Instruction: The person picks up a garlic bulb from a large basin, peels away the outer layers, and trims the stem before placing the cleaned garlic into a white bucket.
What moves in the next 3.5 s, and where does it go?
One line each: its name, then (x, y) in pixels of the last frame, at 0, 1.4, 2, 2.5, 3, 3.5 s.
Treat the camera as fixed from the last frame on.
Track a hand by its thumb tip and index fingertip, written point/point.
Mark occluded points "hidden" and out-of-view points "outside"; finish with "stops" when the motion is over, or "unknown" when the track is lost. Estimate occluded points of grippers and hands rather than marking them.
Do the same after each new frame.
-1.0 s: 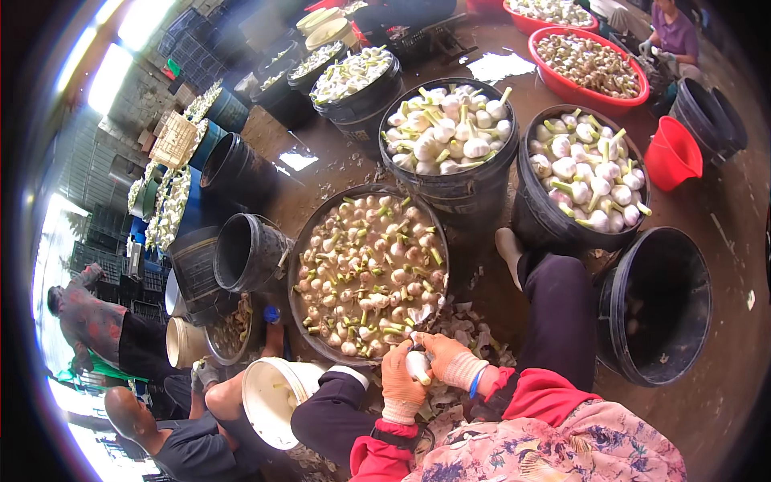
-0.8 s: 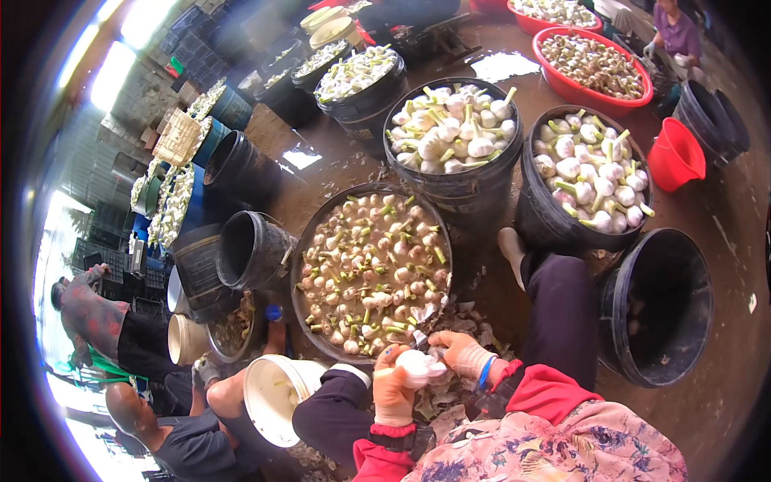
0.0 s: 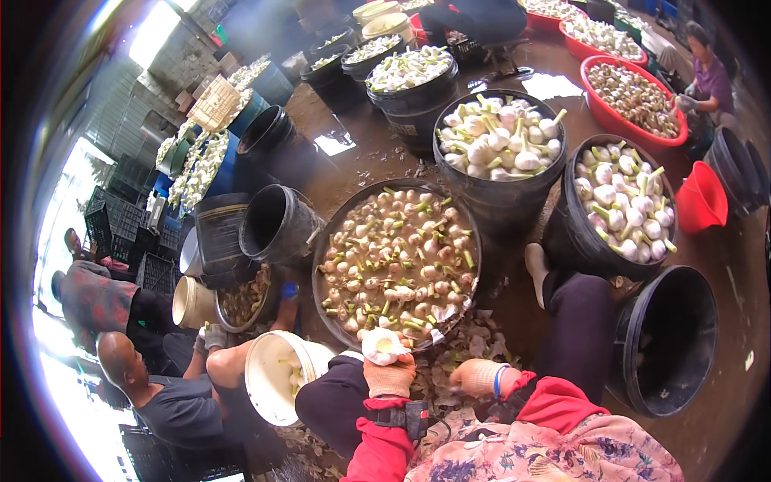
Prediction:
garlic bulb with green stem: hidden (422, 301) (450, 351) (444, 350) (439, 346) (455, 377)
small paring knife: hidden (470, 360) (466, 343) (473, 341) (466, 340) (479, 333)
left hand: (374, 342)/(391, 333) (415, 299)/(414, 294) (463, 362)/(446, 332) (434, 354)/(441, 338) (419, 339)/(440, 335) (450, 386)/(460, 354)
right hand: (460, 390)/(454, 386) (470, 363)/(475, 372) (458, 343)/(452, 324) (463, 339)/(456, 325) (457, 337)/(452, 328) (469, 330)/(465, 321)

